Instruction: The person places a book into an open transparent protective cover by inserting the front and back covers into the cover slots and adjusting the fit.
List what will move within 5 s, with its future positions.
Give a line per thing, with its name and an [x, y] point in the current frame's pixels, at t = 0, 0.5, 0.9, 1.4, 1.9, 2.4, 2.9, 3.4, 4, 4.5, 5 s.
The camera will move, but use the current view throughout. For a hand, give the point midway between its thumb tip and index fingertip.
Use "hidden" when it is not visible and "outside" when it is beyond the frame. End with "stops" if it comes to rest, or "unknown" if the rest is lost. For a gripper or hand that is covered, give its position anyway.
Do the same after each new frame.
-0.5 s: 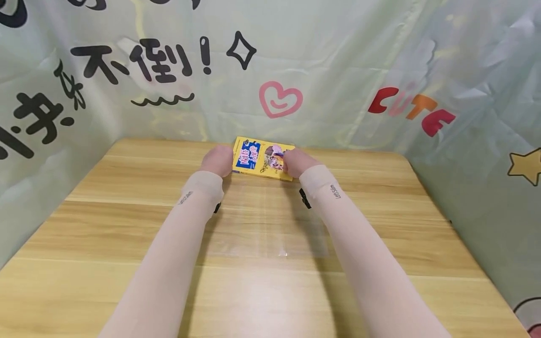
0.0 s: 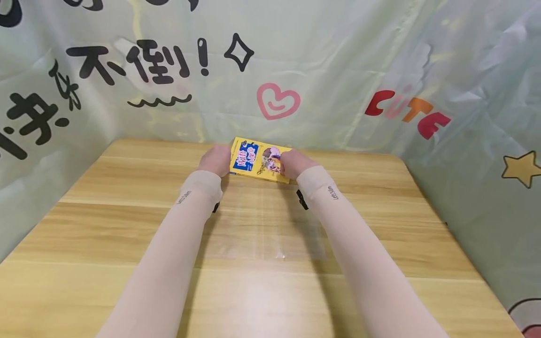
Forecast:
left hand: [232, 161] [227, 168] [234, 169] [235, 170] [234, 170] [235, 170] [233, 169] [232, 165] [235, 159] [240, 155] [239, 147]

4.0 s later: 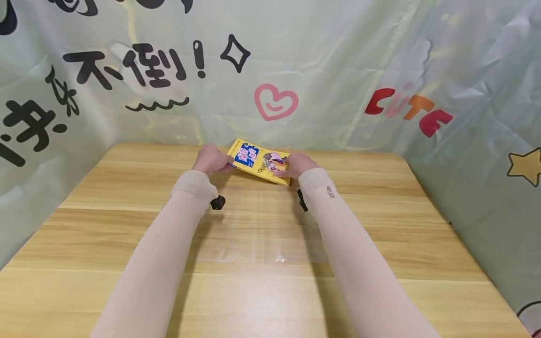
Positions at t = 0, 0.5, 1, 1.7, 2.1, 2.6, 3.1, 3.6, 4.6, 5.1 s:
yellow paperback book: [260, 161] [260, 158] [260, 153] [264, 147] [266, 147] [268, 148] [270, 149] [270, 150] [273, 157] [274, 162]
left hand: [234, 161] [239, 157] [237, 149] [239, 143] [242, 139] [242, 137] [243, 137] [243, 136] [244, 139] [244, 140]
right hand: [285, 173] [285, 170] [285, 169] [290, 152] [291, 144] [294, 142] [297, 148] [296, 149] [306, 164] [308, 173]

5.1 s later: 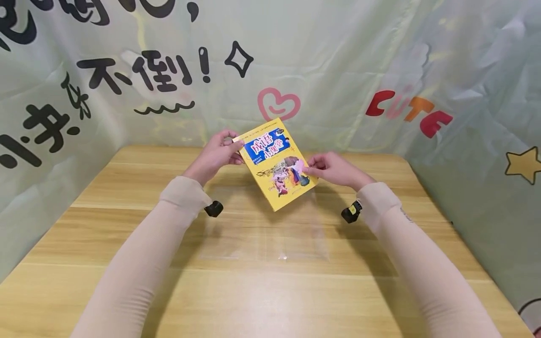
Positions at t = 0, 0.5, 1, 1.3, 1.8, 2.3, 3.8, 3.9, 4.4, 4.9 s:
yellow paperback book: [276, 162] [280, 170] [285, 177] [292, 183] [303, 199] [304, 212] [299, 220] stops
left hand: [247, 142] [249, 145] [256, 150] [264, 153] [279, 169] [282, 184] [276, 193] stops
right hand: [309, 173] [314, 185] [320, 197] [324, 204] [338, 224] [339, 237] [331, 243] stops

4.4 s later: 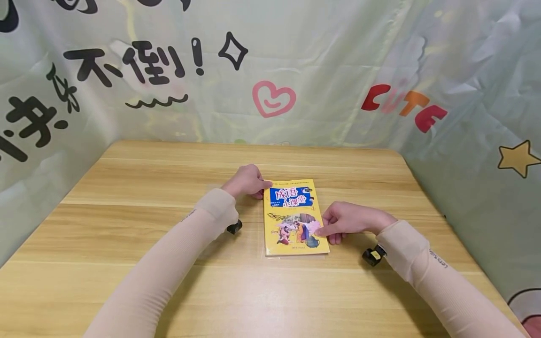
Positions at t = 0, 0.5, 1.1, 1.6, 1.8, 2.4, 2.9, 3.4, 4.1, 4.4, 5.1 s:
left hand: [272, 189] [272, 189] [273, 190] [273, 193] [273, 194] [273, 195] [275, 194] [270, 187] [252, 200] [248, 204] [241, 200]
right hand: [328, 238] [329, 238] [328, 238] [328, 238] [328, 238] [328, 237] [331, 233] [329, 217] [324, 206] [324, 202] [313, 193]

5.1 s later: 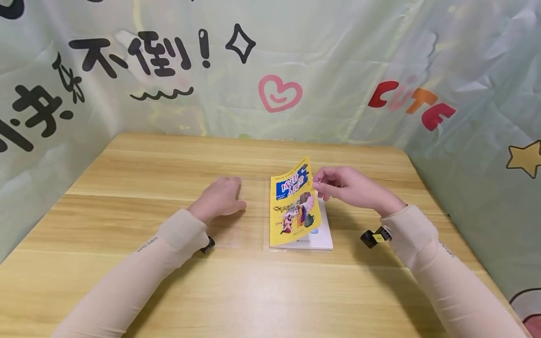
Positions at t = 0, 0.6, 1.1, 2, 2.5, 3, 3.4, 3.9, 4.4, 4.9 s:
yellow paperback book: [297, 207] [297, 208] [296, 209] [293, 211] [288, 212] [287, 212] stops
transparent plastic book cover: [263, 212] [262, 212] [261, 211] [258, 211] [251, 212] [246, 212] [242, 214] [238, 217] [228, 222] [226, 222]
right hand: [319, 190] [306, 180] [293, 177] [268, 187] [261, 195] [260, 200] [260, 200] [257, 202] [248, 204] [253, 199]

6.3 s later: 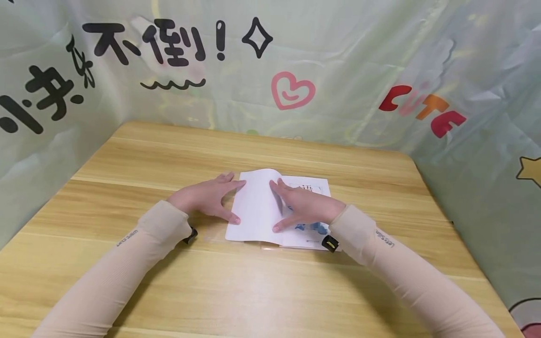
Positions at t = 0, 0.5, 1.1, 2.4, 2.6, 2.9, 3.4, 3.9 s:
yellow paperback book: [280, 209] [274, 210] [268, 209] stops
transparent plastic book cover: [219, 228] hidden hidden [261, 244] stops
right hand: [276, 205] [269, 205] [262, 206] [263, 207] [277, 205] [292, 201] [307, 188] [306, 185]

